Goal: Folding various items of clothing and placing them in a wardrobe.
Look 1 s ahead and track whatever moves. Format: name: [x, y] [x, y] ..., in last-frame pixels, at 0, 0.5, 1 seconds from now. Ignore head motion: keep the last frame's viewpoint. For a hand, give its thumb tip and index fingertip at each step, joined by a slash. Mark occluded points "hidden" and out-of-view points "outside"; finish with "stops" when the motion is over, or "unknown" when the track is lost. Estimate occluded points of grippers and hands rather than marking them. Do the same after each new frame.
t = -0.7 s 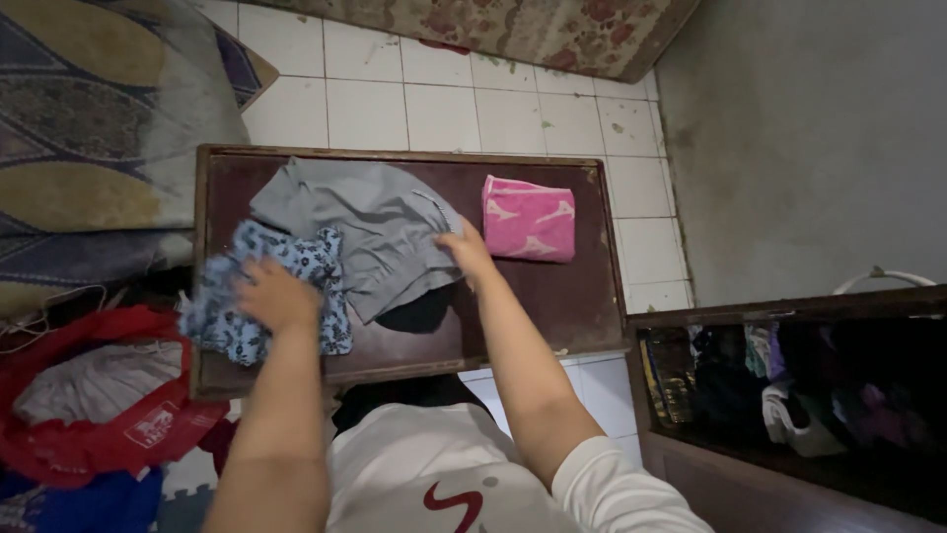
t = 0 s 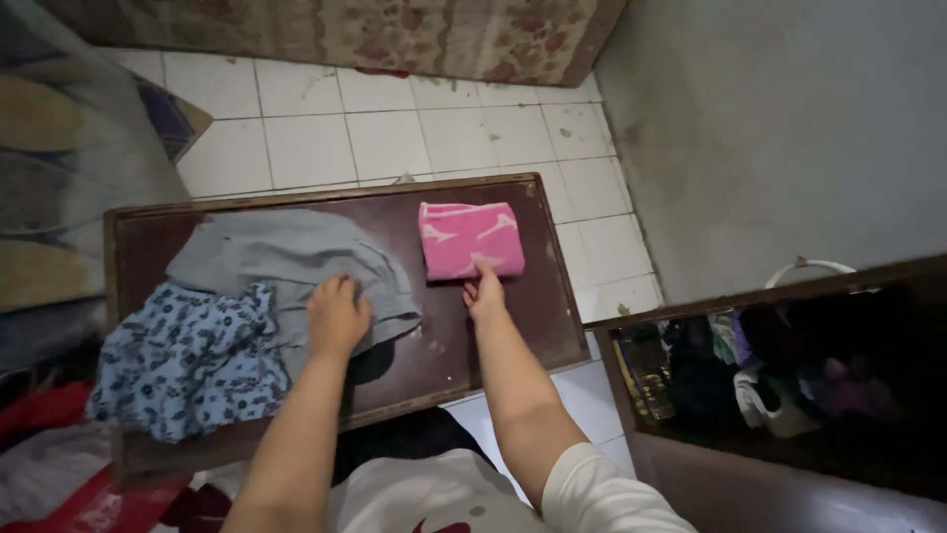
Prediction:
folded pink patterned towel: [471, 240] [480, 254] [567, 265]
left hand: [367, 298]/[355, 280] [442, 239]/[442, 234] [539, 260]/[529, 230]
right hand: [477, 259]/[476, 262] [520, 256]/[502, 242] [590, 289]/[601, 262]

